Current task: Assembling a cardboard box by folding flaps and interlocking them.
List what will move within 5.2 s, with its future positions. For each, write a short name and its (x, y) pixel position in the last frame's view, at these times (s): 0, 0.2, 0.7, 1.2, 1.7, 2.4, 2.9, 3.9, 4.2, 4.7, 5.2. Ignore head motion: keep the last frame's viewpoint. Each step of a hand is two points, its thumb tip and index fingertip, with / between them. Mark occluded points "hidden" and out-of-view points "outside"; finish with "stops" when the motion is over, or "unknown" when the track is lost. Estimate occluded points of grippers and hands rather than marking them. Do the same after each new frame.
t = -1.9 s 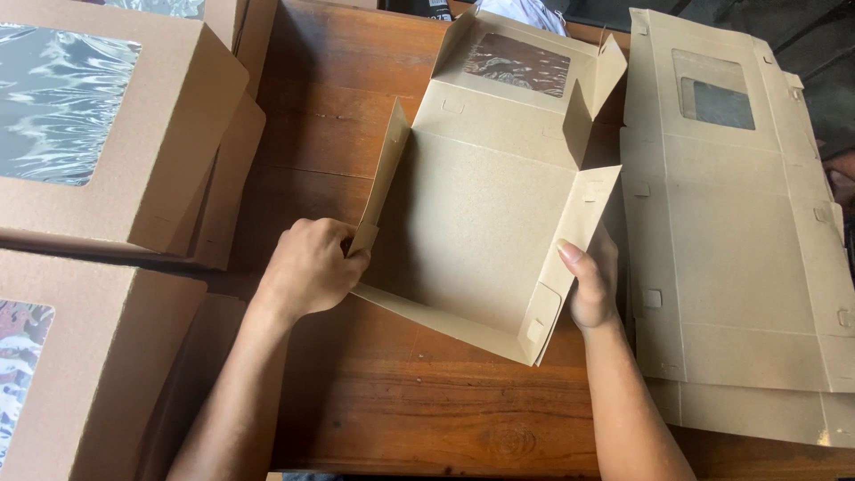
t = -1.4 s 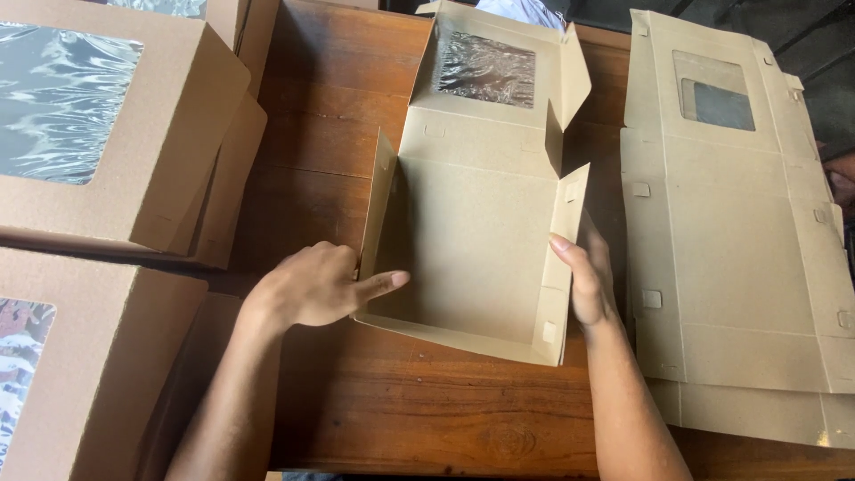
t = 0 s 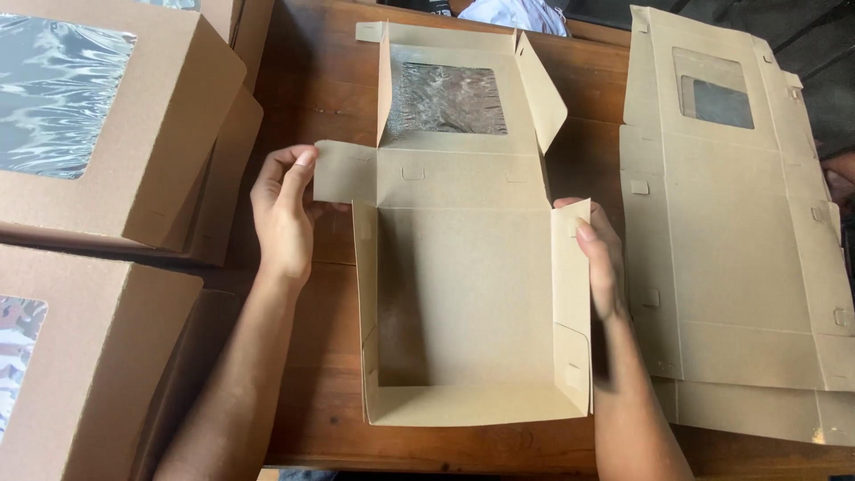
brown cardboard box with window lid: (461, 227) (457, 225) (456, 239) (461, 252) (465, 252) (471, 262) (459, 254) (445, 212) (447, 215) (444, 222) (442, 221)
left hand: (308, 153)/(314, 152) (326, 164)/(334, 147) (364, 195)/(360, 167) (393, 223)/(390, 207) (412, 223)/(393, 161) (404, 239)/(379, 194) (354, 253)/(368, 186) (373, 209)/(353, 221) (382, 212)/(358, 207) (506, 259)/(509, 256) (532, 240)/(523, 224)
right hand: (586, 224)/(563, 201) (566, 229)/(547, 209) (559, 213)/(545, 240) (516, 234)/(546, 176) (554, 233)/(563, 202) (565, 214)/(576, 241) (547, 260)/(576, 231) (522, 254)/(540, 223) (542, 232)/(549, 228) (530, 234)/(544, 221) (513, 258)/(537, 223)

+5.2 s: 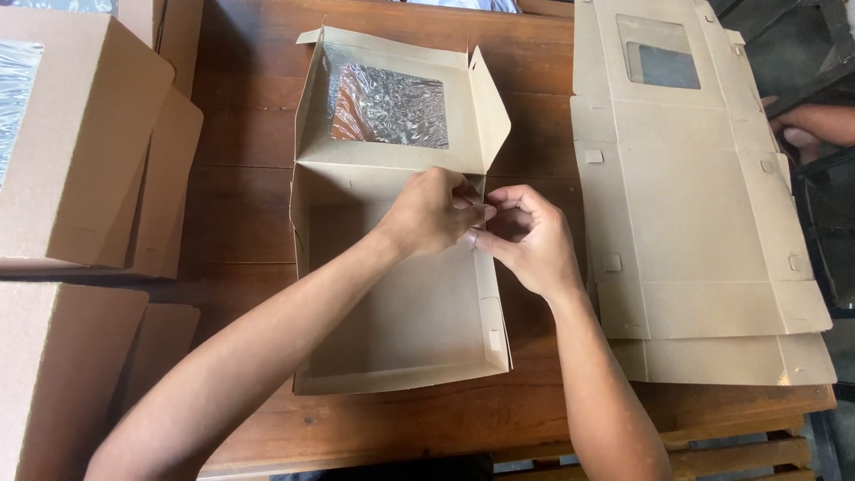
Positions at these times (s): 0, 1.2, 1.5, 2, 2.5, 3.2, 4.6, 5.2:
left hand: (486, 218)/(477, 202) (466, 202)/(470, 201) (467, 202)/(469, 201) (470, 210)/(470, 207) (484, 232)/(485, 220) (447, 246)/(466, 205) (449, 227)/(466, 212) (455, 256)/(474, 219)
right hand: (468, 237)/(490, 199) (490, 213)/(495, 179) (490, 214)/(498, 180) (491, 213)/(502, 181) (497, 210)/(511, 179) (489, 219)/(506, 177) (479, 225)/(491, 195) (488, 241)/(472, 213)

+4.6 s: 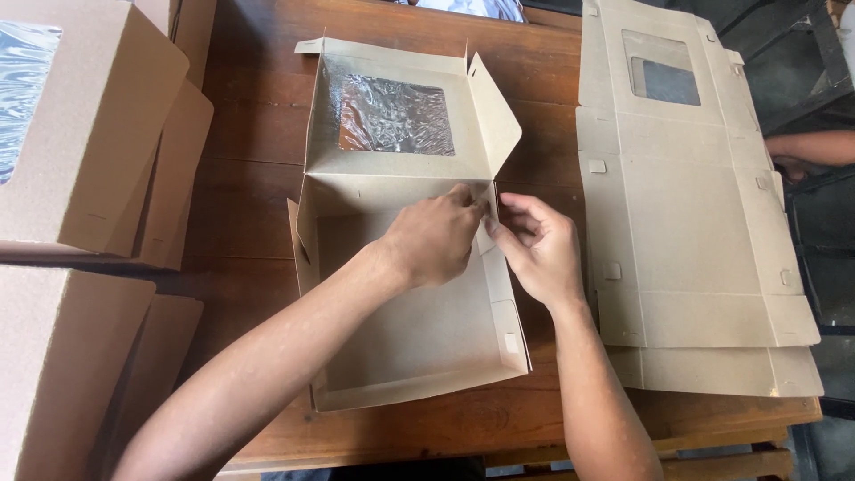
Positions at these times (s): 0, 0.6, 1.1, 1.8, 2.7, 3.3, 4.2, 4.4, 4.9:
brown cardboard box with window lid: (403, 214) (405, 215) (418, 214) (417, 207) (433, 221) stops
left hand: (458, 229)/(474, 215) (463, 258)/(482, 222) (388, 171)/(360, 174) (319, 211)/(317, 205) (367, 233)/(344, 209) (331, 221)/(341, 206) (320, 237)/(337, 207) stops
right hand: (487, 228)/(499, 199) (495, 245)/(481, 217) (501, 226)/(524, 257) (501, 241)/(531, 182) (356, 214)/(372, 215) (372, 226)/(368, 220) (363, 233)/(357, 197) (366, 230)/(359, 196) (371, 228)/(356, 193)

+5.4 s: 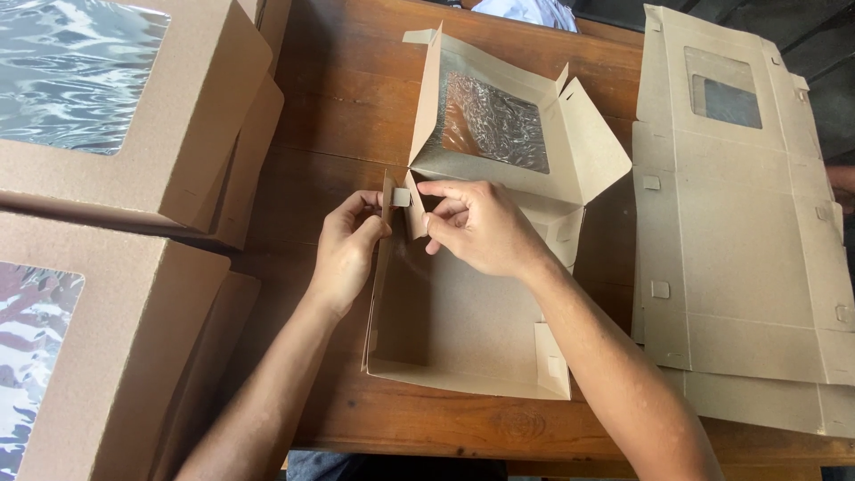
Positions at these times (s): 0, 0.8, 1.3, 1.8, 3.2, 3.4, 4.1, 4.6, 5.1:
left hand: (390, 225)/(400, 207) (386, 215)/(384, 223) (388, 215)/(386, 222) (393, 212)/(394, 217) (386, 204)/(393, 204) (389, 204)/(393, 201) (392, 202)/(397, 210) (400, 206)/(402, 204) (403, 204)/(407, 199)
right hand: (432, 222)/(416, 187) (425, 232)/(408, 196) (418, 233)/(405, 200) (418, 233)/(407, 196) (416, 230)/(408, 193) (412, 229)/(408, 191) (418, 258)/(403, 199) (413, 285)/(395, 207) (409, 286)/(400, 223)

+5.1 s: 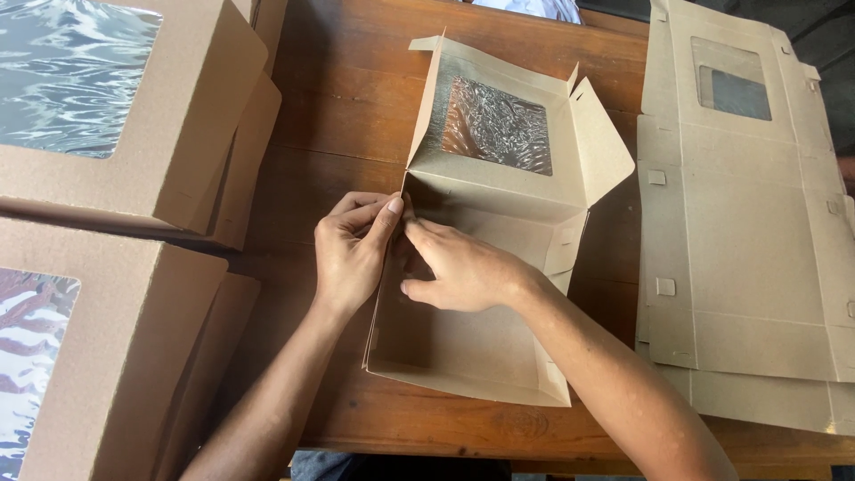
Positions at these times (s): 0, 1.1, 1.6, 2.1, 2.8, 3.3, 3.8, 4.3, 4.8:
brown cardboard box with window lid: (489, 223) (487, 223) (486, 227) (485, 225) (494, 224) (490, 209) (492, 193) (496, 177) (481, 157)
left hand: (399, 203)/(404, 198) (402, 208)/(406, 190) (399, 206)/(400, 187) (396, 208)/(405, 180) (398, 99)/(402, 118) (432, 104)/(431, 124) (442, 107)/(438, 101) (382, 144)/(412, 115) (386, 158)/(403, 123)
right hand: (407, 286)/(398, 222) (390, 272)/(398, 232) (406, 281)/(431, 285) (661, 157)/(651, 172) (650, 171)/(605, 157) (626, 163)/(592, 153) (643, 163)/(613, 143) (615, 192)/(618, 156) (598, 190)/(595, 176)

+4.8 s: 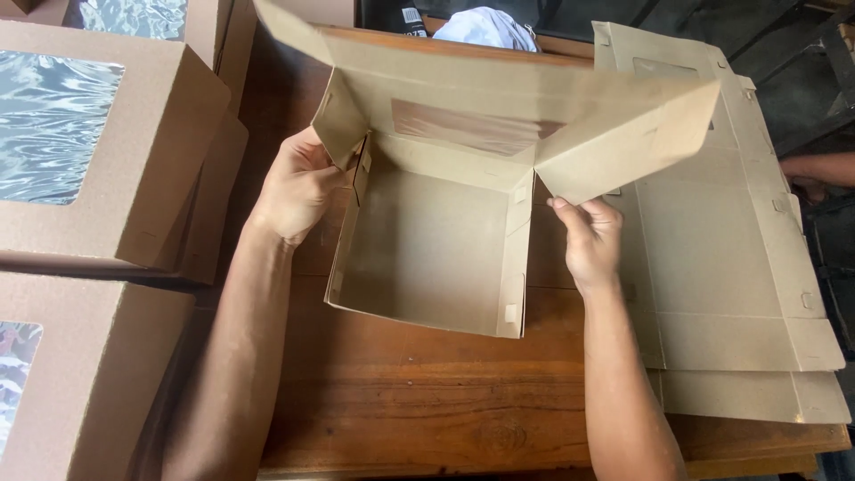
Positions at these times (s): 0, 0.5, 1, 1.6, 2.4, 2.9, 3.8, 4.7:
brown cardboard box with window lid: (441, 180) (438, 232) (436, 244) (419, 177) (442, 164) (418, 147) (413, 133) (421, 132)
left hand: (348, 187)/(361, 154) (358, 194)/(389, 143) (366, 203)/(374, 167) (369, 161)/(334, 132) (363, 122)/(361, 87) (273, 77)/(271, 32) (234, 33)/outside (308, 29)/outside
right hand: (556, 205)/(552, 191) (545, 218)/(537, 177) (525, 235)/(540, 186) (486, 309)/(513, 186) (537, 209)/(572, 166) (591, 117)/(575, 149) (624, 97)/(630, 52) (606, 87)/(649, 60)

